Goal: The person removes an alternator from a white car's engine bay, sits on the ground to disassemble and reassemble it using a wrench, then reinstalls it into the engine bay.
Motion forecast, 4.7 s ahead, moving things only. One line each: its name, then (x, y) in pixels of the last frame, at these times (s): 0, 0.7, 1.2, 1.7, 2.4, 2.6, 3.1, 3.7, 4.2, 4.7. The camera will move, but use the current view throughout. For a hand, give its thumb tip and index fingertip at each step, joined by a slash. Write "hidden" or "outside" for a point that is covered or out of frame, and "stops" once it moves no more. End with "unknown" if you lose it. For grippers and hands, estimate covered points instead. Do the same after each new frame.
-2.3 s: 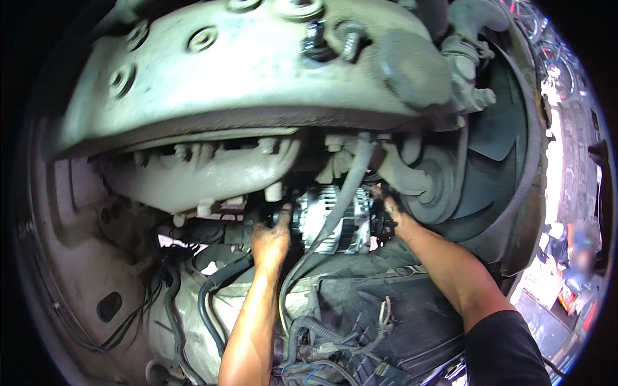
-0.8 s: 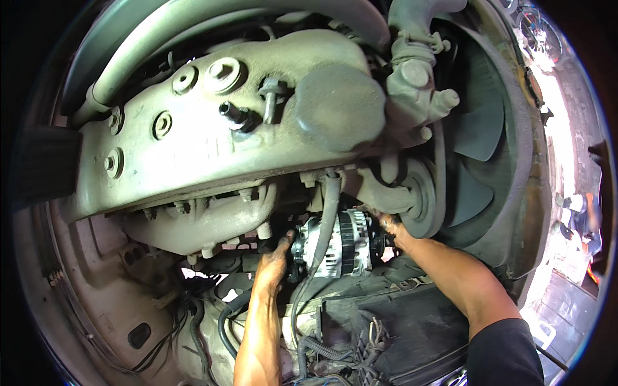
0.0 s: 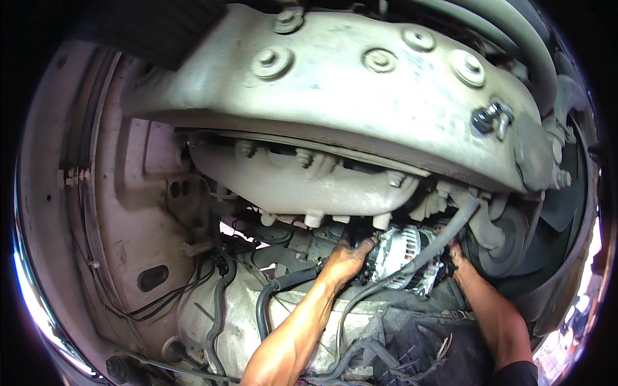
silver alternator: (406, 259) (399, 259) (394, 255) (393, 250) (404, 239) (404, 241) (403, 239) (402, 236) (403, 238) (412, 240)
left hand: (377, 237)/(349, 235) (372, 236)/(356, 230) (361, 227)/(348, 239) (351, 221)/(351, 234) (357, 222)/(360, 218) (353, 223)/(361, 222) (400, 273)/(365, 266) (384, 237)/(390, 239) (389, 235)/(393, 239) (388, 231)/(395, 233)
right hand: (438, 226)/(429, 232) (434, 225)/(423, 227) (433, 221)/(424, 224) (430, 237)/(425, 239) (447, 220)/(436, 223) (451, 216)/(440, 217) (450, 214)/(440, 213) (445, 216)/(433, 217) (444, 222)/(445, 214) (441, 254)/(447, 257)

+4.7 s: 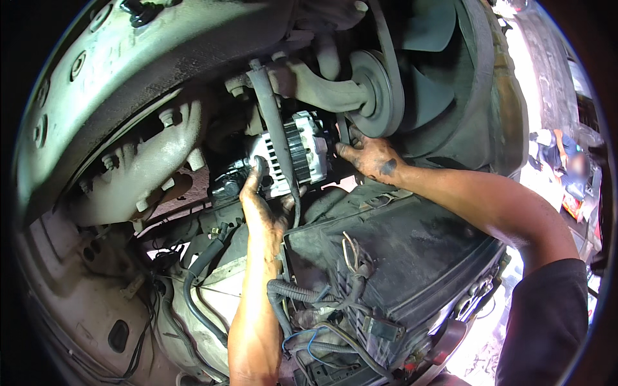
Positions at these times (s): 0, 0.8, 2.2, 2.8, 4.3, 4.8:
silver alternator: (289, 154) (283, 151) (289, 161) (298, 165) (289, 161) (290, 160)
left hand: (254, 161)/(270, 158) (242, 165)/(256, 158) (241, 181)/(248, 183) (237, 180)/(248, 191) (265, 194)/(232, 175) (265, 193)/(234, 173)
right hand: (336, 148)/(350, 148) (328, 156)/(333, 152) (328, 117)/(318, 131) (331, 119)/(329, 131) (341, 142)/(346, 150) (341, 167)/(347, 151)

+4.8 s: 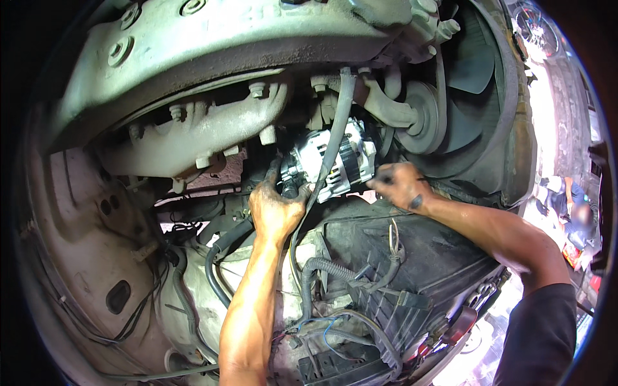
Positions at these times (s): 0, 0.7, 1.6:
left hand: (305, 186)/(277, 162) (309, 193)/(287, 165) (300, 182)/(291, 155)
right hand: (374, 177)/(379, 164) (374, 127)/(361, 131) (377, 133)/(365, 137)

